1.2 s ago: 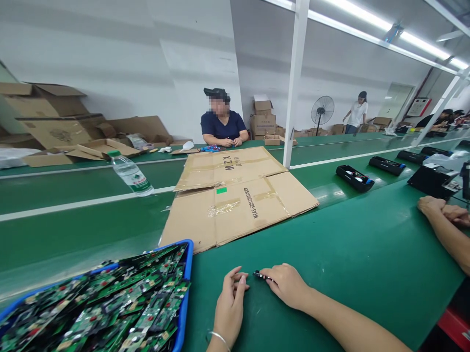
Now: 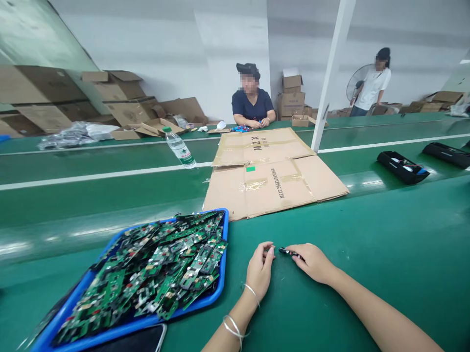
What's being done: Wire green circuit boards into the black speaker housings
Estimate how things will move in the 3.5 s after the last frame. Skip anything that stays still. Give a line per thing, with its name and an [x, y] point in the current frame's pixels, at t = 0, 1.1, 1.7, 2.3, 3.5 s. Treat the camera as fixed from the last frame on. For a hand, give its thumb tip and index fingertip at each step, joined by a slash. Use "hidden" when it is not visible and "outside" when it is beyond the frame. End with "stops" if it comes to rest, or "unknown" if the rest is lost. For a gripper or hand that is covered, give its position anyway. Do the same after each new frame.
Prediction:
green circuit board: [292, 253] [289, 252] [296, 242] stops
right hand: [294, 257]/[283, 253] [293, 257]/[287, 247] [301, 247]/[296, 242] [298, 245]/[296, 241] [297, 245]/[297, 240]

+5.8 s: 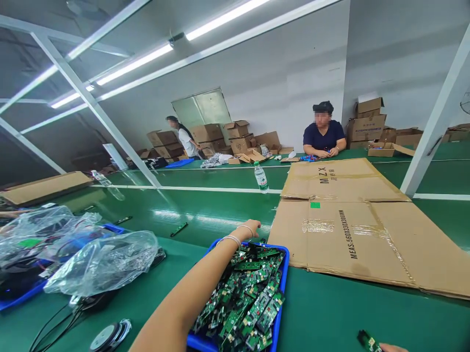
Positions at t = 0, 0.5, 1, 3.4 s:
left hand: [263, 230]/[261, 228] [263, 225]/[260, 225] [232, 297]/[238, 285] unknown

